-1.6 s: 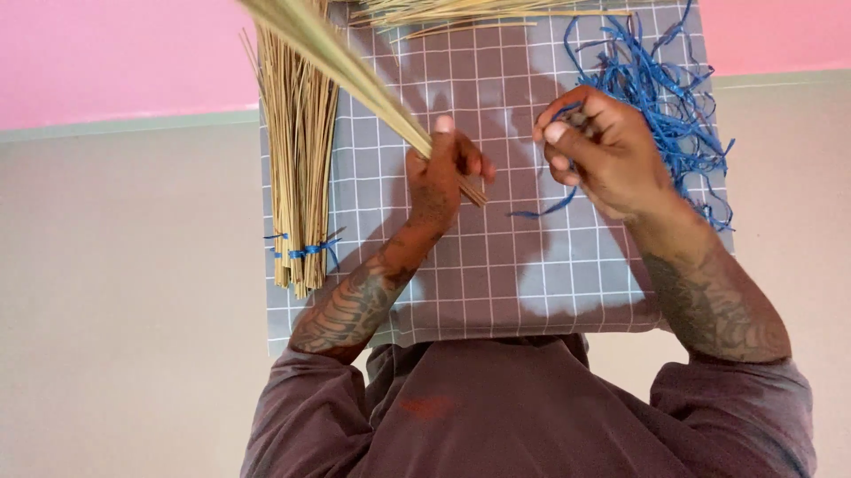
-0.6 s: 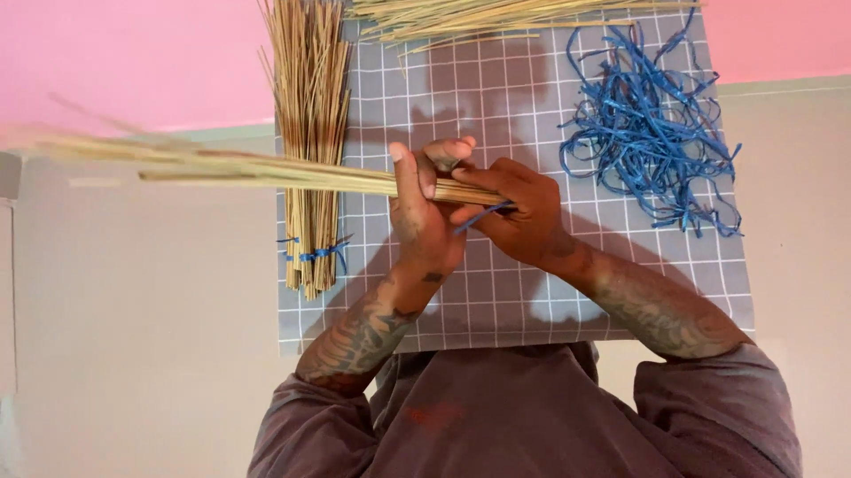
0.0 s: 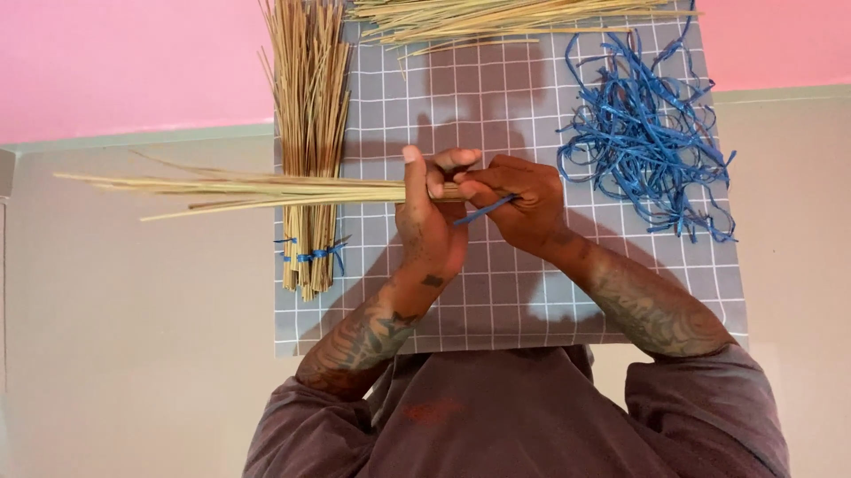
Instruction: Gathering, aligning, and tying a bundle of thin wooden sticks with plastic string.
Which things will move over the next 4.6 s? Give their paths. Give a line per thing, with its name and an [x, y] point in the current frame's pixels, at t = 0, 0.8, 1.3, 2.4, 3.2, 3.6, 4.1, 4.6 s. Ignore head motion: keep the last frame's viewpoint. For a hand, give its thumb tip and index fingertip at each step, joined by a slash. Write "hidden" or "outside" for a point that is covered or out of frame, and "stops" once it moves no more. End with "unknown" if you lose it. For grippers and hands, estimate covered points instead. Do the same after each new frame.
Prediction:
bundle of thin wooden sticks: [306, 191] [327, 230] [325, 219] [481, 159] [473, 181] [461, 201] [464, 212] [502, 180]
piece of blue plastic string: [489, 208] [494, 217] [523, 156] [488, 155] [490, 185] [495, 186] [495, 194] [492, 165]
left hand: [403, 156]/[435, 196] [484, 226]/[490, 149] [495, 182]/[477, 149] [483, 175]/[507, 117] [485, 158]/[496, 182] [485, 166]/[496, 171] [487, 179]/[492, 187] [495, 166]/[493, 182]
right hand: [462, 181]/[460, 178] [466, 191]/[477, 205] [500, 184]/[507, 127] [499, 147]/[507, 174] [498, 174]/[498, 186] [503, 176]/[502, 183] [502, 187]/[501, 190] [498, 163]/[500, 168]

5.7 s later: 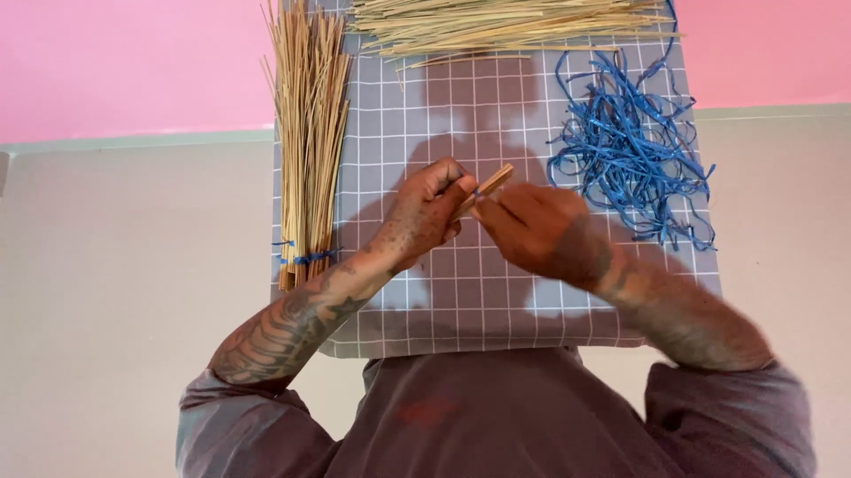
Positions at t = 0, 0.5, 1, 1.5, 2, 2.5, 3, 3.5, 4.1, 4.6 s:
bundle of thin wooden sticks: [468, 203] [485, 229] [330, 257] [360, 235] [388, 213] [419, 207] [412, 201] [535, 95] [641, 128] [633, 129]
piece of blue plastic string: [477, 197] [495, 225] [485, 212] [488, 184] [532, 209] [552, 254] [567, 273] [605, 242] [535, 217] [501, 219]
left hand: [470, 180]/[471, 197] [493, 206]/[493, 217] [477, 208]/[479, 208] [484, 163]/[475, 181] [535, 186]/[537, 191] [563, 234]/[557, 241] [571, 262]/[576, 256] [600, 253]/[605, 240] [520, 222]/[524, 212] [499, 227]/[502, 202]
right hand: [479, 210]/[489, 215] [498, 222]/[504, 230] [489, 194]/[499, 200] [490, 191]/[488, 190] [535, 240]/[544, 224] [538, 243]/[554, 253] [572, 271]/[584, 246] [585, 252]/[593, 266] [526, 233]/[524, 232] [517, 227]/[514, 225]

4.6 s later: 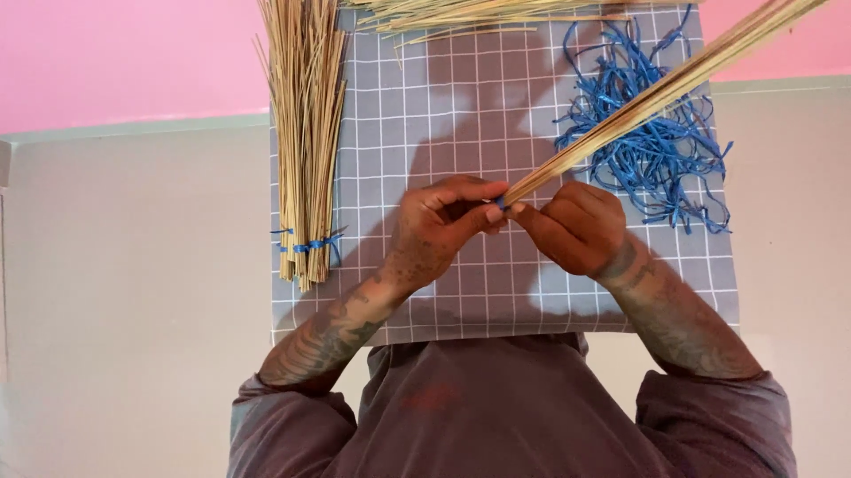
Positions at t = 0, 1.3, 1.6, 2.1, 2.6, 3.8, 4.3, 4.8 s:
bundle of thin wooden sticks: [645, 106] [598, 64] [594, 66] [595, 69] [624, 78] [582, 64] [559, 67] [584, 68]
piece of blue plastic string: [503, 204] [509, 188] [507, 186] [503, 186] [512, 190] [500, 186] stops
left hand: [501, 213]/[504, 187] [500, 181]/[496, 168] [496, 179]/[492, 166] [497, 181]/[494, 171] [506, 191]/[507, 182] [491, 174]/[486, 164] [482, 170]/[477, 159] [485, 179]/[475, 162]
right hand: [520, 213]/[517, 211] [525, 213]/[531, 216] [522, 218]/[524, 213] [513, 217]/[504, 216] [520, 194]/[524, 183] [492, 279]/[556, 180] [514, 195]/[517, 188] [535, 219]/[511, 234]

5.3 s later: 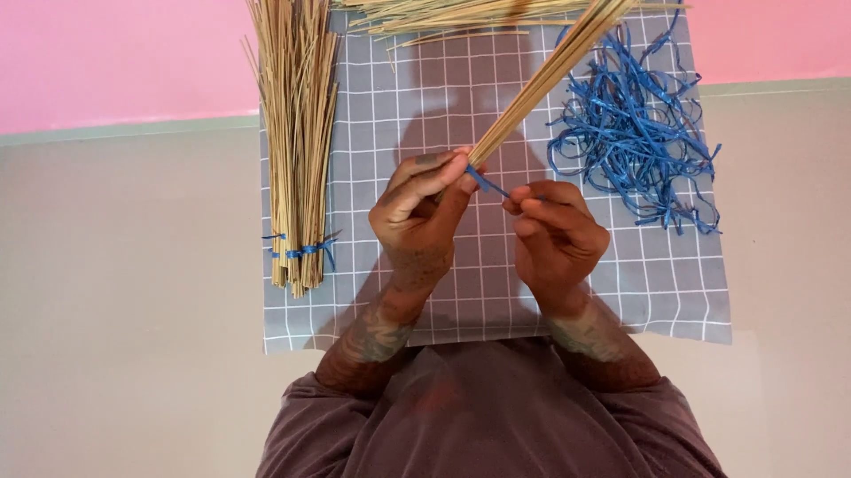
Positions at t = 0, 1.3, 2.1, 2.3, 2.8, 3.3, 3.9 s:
bundle of thin wooden sticks: [555, 66] [512, 64] [524, 68] [484, 62] [498, 65] [521, 68] [554, 70]
piece of blue plastic string: [480, 178] [447, 166] [457, 168] [436, 159] [443, 163] [456, 167] [466, 175]
left hand: [476, 178]/[463, 160] [437, 164]/[428, 142] [444, 166]/[435, 143] [421, 159]/[413, 137] [430, 163]/[420, 139] [440, 167]/[436, 143] [457, 174]/[452, 151]
right hand: [525, 217]/[519, 202] [515, 201]/[520, 223] [481, 195]/[485, 168] [500, 205]/[491, 204] [480, 216]/[536, 155] [494, 190]/[495, 181] [501, 216]/[494, 217]

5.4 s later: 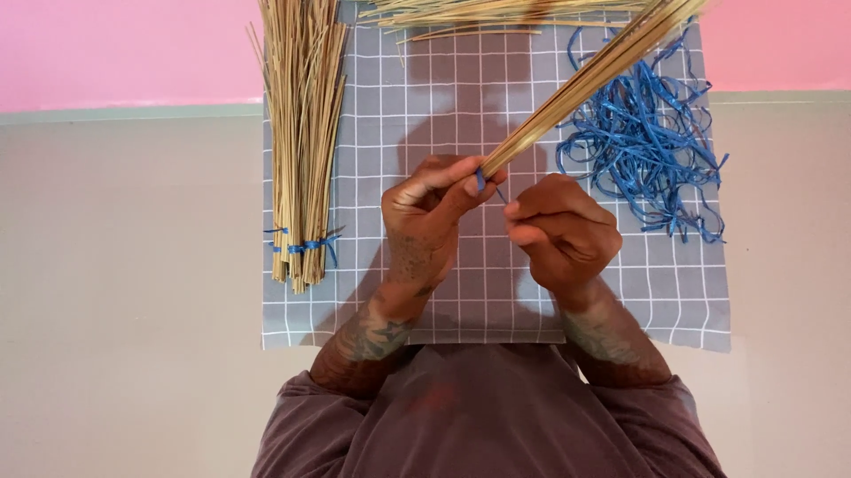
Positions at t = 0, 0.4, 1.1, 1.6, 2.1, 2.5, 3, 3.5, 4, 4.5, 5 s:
bundle of thin wooden sticks: [585, 80] [581, 80] [592, 80] [610, 79] [643, 90] [646, 97] [648, 94] [629, 93] [666, 98] [626, 100] [533, 101]
piece of blue plastic string: [487, 181] [486, 181] [499, 185] [503, 188] [521, 201] [521, 199] [523, 195] [513, 200] [516, 198] [490, 200] [469, 209]
left hand: [476, 180]/[473, 157] [475, 180]/[471, 157] [492, 181]/[482, 160] [497, 185]/[492, 171] [508, 199]/[511, 190] [511, 201]/[514, 195] [512, 201]/[514, 194] [506, 196]/[508, 190] [509, 195]/[512, 184] [483, 203]/[480, 189] [471, 216]/[461, 200]
right hand: [509, 226]/[512, 230] [515, 209]/[525, 209] [520, 209]/[531, 209] [502, 224]/[508, 224] [515, 224]/[532, 216] [530, 197]/[547, 199] [526, 192]/[539, 190] [513, 208]/[520, 190] [524, 200]/[518, 201] [501, 200]/[494, 208] [477, 205]/[472, 214]

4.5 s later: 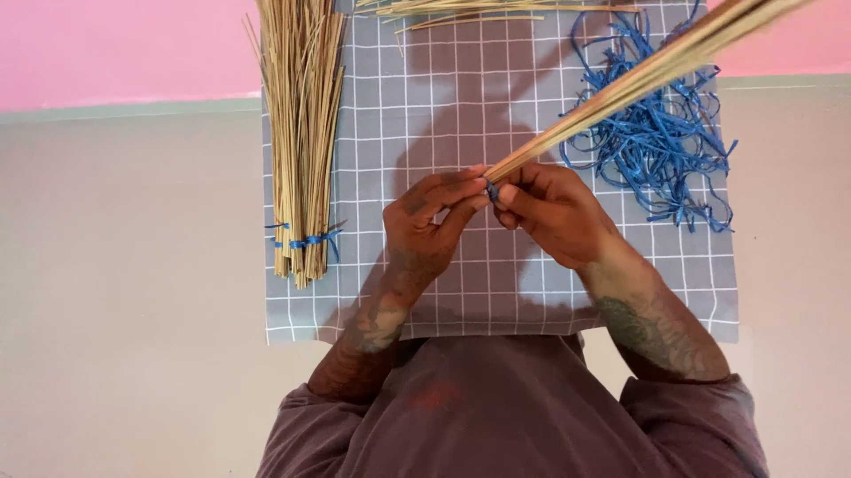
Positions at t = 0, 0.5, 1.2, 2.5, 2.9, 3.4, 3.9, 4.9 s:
bundle of thin wooden sticks: [632, 86] [535, 90] [520, 96] [532, 93] [528, 91] [539, 95] [508, 96] [443, 101]
piece of blue plastic string: [492, 193] [471, 202] [460, 203] [463, 200] [466, 195] [469, 197] [475, 214] [485, 208]
left hand: [485, 196]/[482, 182] [474, 209]/[463, 193] [454, 200]/[453, 199] [457, 202]/[455, 187] [458, 199]/[456, 186] [469, 207]/[461, 188] [482, 222]/[482, 187] [477, 212]/[474, 201]
right hand: [504, 192]/[496, 201] [479, 198]/[474, 207] [464, 200]/[466, 207] [468, 198]/[464, 198] [461, 210]/[454, 211] [478, 198]/[477, 193] [491, 210]/[485, 188] [506, 206]/[509, 206]

